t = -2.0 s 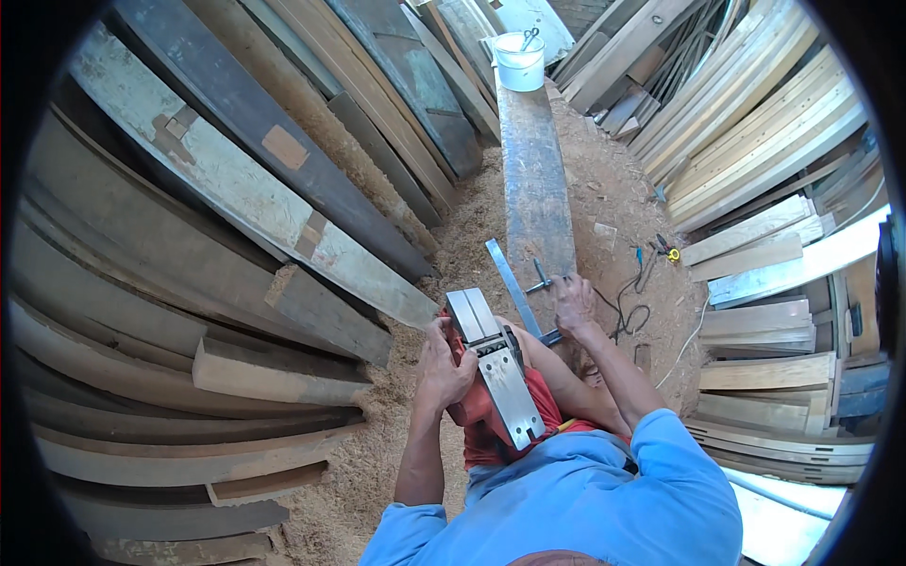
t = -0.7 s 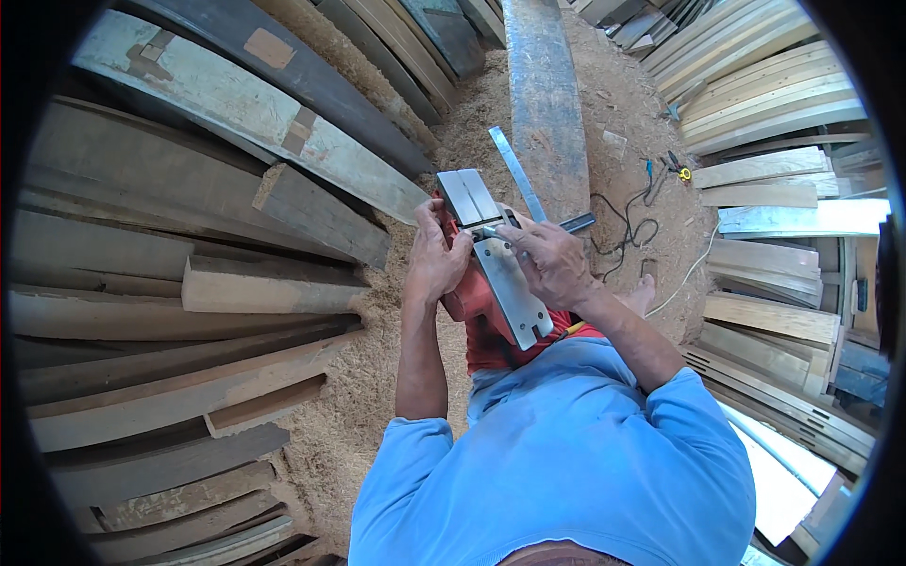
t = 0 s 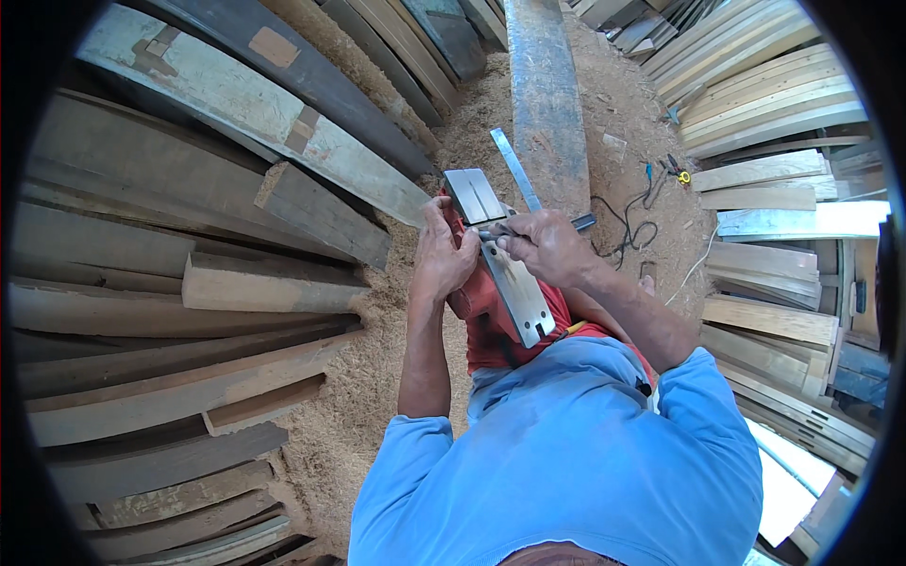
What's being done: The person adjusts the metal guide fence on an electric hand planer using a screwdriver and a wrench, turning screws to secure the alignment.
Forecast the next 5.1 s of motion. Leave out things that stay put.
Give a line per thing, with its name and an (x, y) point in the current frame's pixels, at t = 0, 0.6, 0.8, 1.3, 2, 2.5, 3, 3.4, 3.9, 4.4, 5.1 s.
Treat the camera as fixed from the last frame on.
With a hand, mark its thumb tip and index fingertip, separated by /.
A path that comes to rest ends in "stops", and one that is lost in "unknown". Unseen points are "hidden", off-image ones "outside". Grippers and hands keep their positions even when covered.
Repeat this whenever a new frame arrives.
T-handle socket wrench: (504, 233) (571, 185) (567, 196) (577, 201) stops
metal try square with black handle: (525, 187) (525, 187) (525, 187) (532, 190) (526, 276) (506, 279) stops
left hand: (471, 230)/(442, 200) (471, 232)/(443, 201) (462, 234)/(436, 204) (462, 232)/(438, 198) (443, 243)/(457, 226) (442, 244)/(457, 226) (441, 244)/(455, 224) (442, 245)/(457, 225) (447, 248)/(467, 234) (443, 248)/(458, 229) (445, 247)/(464, 233)
right hand: (503, 241)/(498, 233) (565, 196)/(561, 189) (574, 199)/(577, 184) (573, 220)/(577, 221) (602, 292)/(592, 283) (582, 316)/(574, 305) (582, 318)/(573, 308) (583, 320)/(573, 310) (580, 318)/(570, 311) stops

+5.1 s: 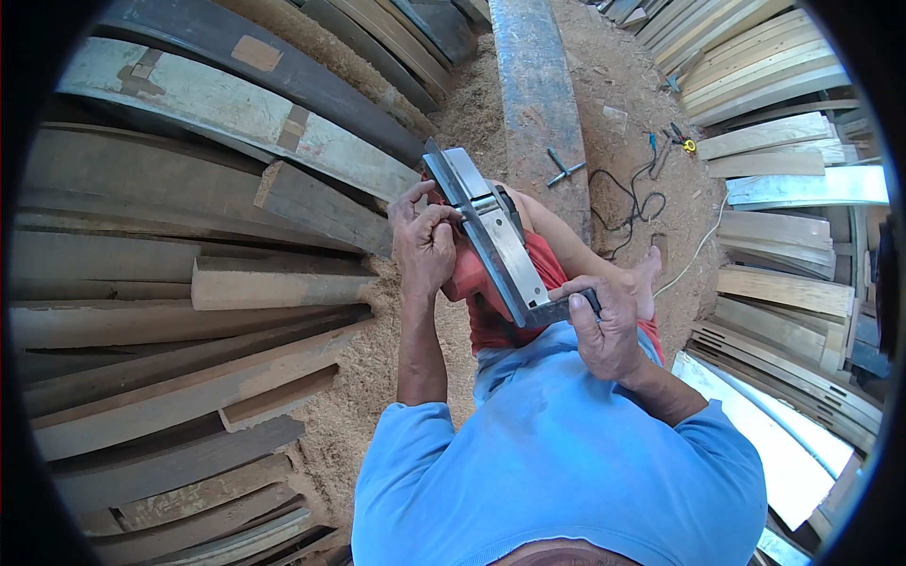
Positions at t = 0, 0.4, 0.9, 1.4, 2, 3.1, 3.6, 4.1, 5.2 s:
metal try square with black handle: (488, 255) (490, 257) (486, 256) (489, 257) (488, 257) (518, 239) (518, 240) (518, 238) (488, 253)
right hand: (576, 297)/(566, 291) (578, 300)/(568, 294) (577, 297)/(566, 293) (577, 297)/(566, 293) (578, 297)/(568, 294) (595, 265)/(589, 261) (596, 265)/(588, 262) (595, 265)/(587, 262) (577, 289)/(566, 285)

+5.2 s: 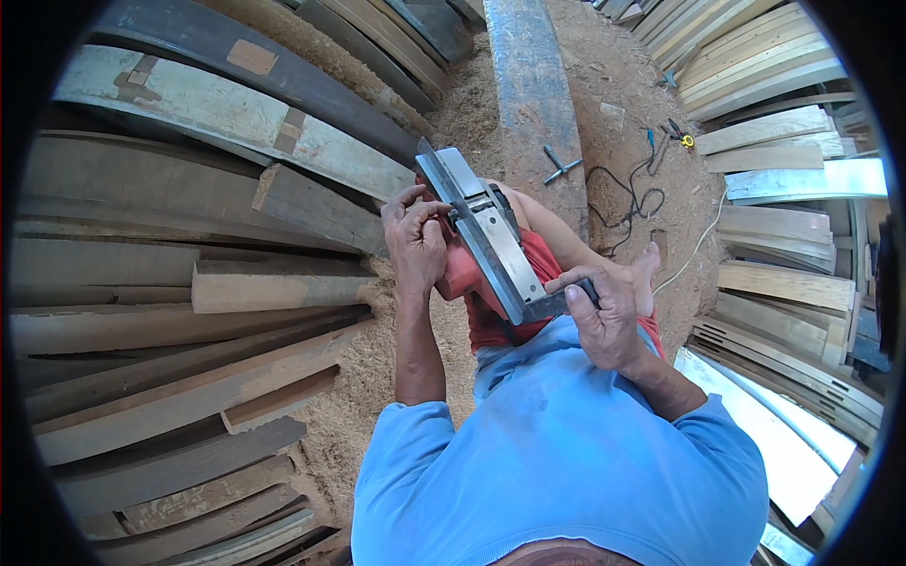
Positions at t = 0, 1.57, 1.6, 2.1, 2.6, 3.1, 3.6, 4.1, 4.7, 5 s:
T-handle socket wrench: (561, 168) (561, 168) (561, 168) (561, 168) (561, 168) (561, 168) (555, 167) (511, 174) (506, 190) (496, 191)
metal try square with black handle: (483, 252) (528, 229) (528, 229) (526, 229) (532, 161) (517, 162) (509, 151) stops
left hand: (428, 224)/(444, 207) (425, 225)/(443, 209) (425, 225)/(444, 209) (435, 222)/(451, 212) (438, 220)/(431, 196) (444, 212)/(423, 196) (426, 201)/(427, 193) (451, 212)/(427, 191) stops
right hand: (573, 287)/(561, 283) (592, 257)/(585, 253) (592, 257)/(585, 253) (591, 257)/(584, 255) (594, 185)/(589, 185) (582, 196)/(588, 183) (563, 176)/(561, 168) (531, 189)/(529, 180) (517, 196)/(520, 200) (511, 202)/(507, 205)

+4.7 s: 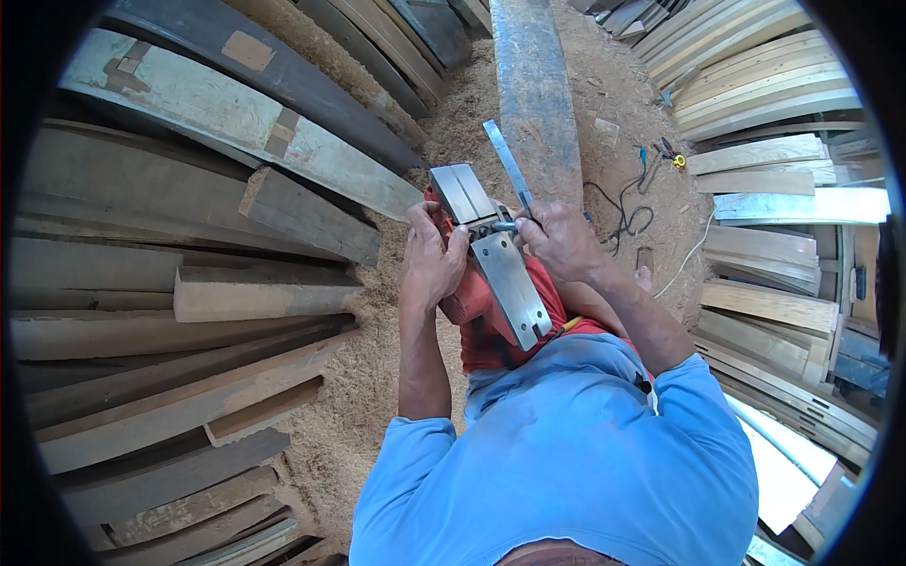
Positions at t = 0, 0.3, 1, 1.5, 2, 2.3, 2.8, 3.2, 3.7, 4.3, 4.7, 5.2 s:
T-handle socket wrench: (521, 222) (511, 223) (523, 205) (530, 217) (523, 215) (520, 214) (529, 218) (530, 215) (516, 219) (519, 207) (557, 175) (561, 178)
left hand: (456, 228)/(429, 205) (457, 229)/(429, 209) (433, 251)/(442, 233) (431, 249)/(444, 230) (432, 248)/(446, 230) (431, 248)/(446, 230) (435, 247)/(446, 230) (433, 249)/(445, 231) (452, 230)/(425, 209) (457, 233)/(428, 208) (438, 242)/(436, 216) (435, 247)/(448, 231)
right hand: (521, 221)/(522, 223) (515, 226)/(510, 228) (528, 218)/(515, 199) (524, 237)/(512, 200) (520, 236)/(501, 197) (518, 234)/(503, 197) (527, 236)/(517, 205) (524, 234)/(514, 205) (530, 238)/(512, 218) (519, 218)/(510, 210) (556, 186)/(553, 176) (571, 218)/(575, 221)

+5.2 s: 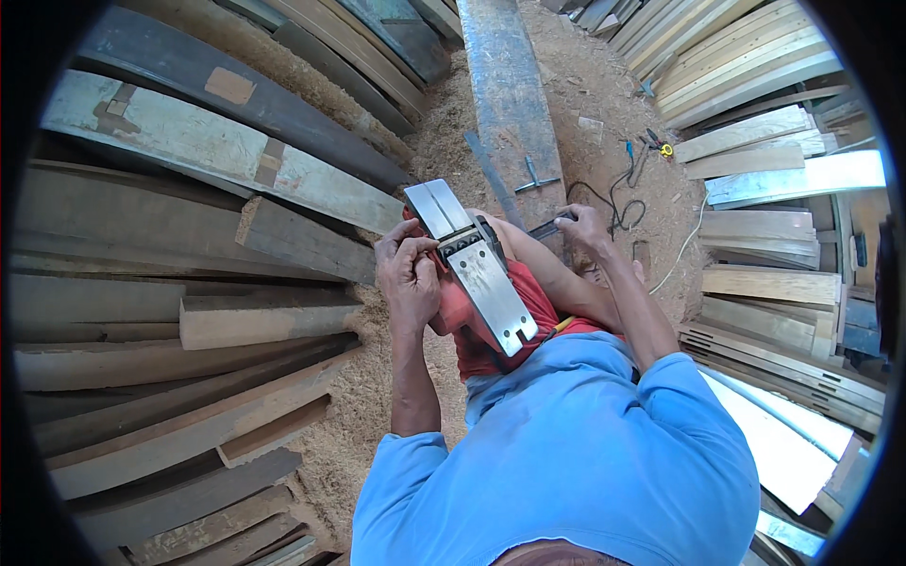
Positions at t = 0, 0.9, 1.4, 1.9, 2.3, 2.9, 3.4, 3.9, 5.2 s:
metal try square with black handle: (503, 194) (525, 283) (512, 279) (512, 278) (513, 274) (515, 271) (514, 272) (511, 271) (495, 194)
left hand: (421, 261)/(432, 245) (413, 260)/(425, 243) (412, 259)/(425, 243) (414, 262)/(428, 245) (418, 263)/(434, 249) (412, 265)/(424, 244) (412, 264)/(426, 244) (419, 264)/(434, 249) (441, 246)/(410, 216)
right hand: (558, 220)/(562, 222) (584, 286)/(576, 280) (579, 292)/(570, 284) (579, 294)/(570, 289) (578, 294)/(569, 288) (580, 292)/(571, 285) (580, 294)/(570, 288) (580, 293)/(570, 288) (558, 214)/(564, 202)

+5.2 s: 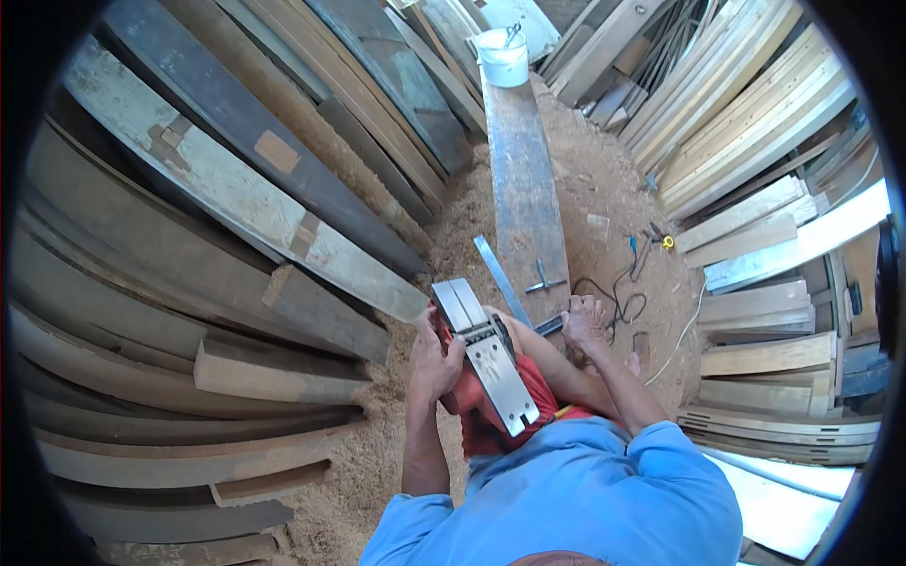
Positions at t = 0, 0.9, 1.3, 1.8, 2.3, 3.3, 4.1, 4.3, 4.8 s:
T-handle socket wrench: (544, 283) (530, 320) (502, 329) (498, 332) (502, 333) (491, 337) (482, 342) (496, 342) (504, 345)
left hand: (458, 336)/(433, 307) (458, 330)/(433, 302) (458, 329)/(434, 302) (466, 334)/(438, 303) (464, 332)/(440, 303) (467, 333)/(439, 303) (469, 337)/(442, 306) stops
right hand: (563, 311)/(570, 300) (540, 321)/(532, 309) (522, 336)/(505, 324) (501, 330)/(504, 322) (511, 338)/(508, 329) (505, 341)/(496, 333) (488, 346)/(490, 338) (489, 340)/(499, 336) (499, 344)/(498, 333)

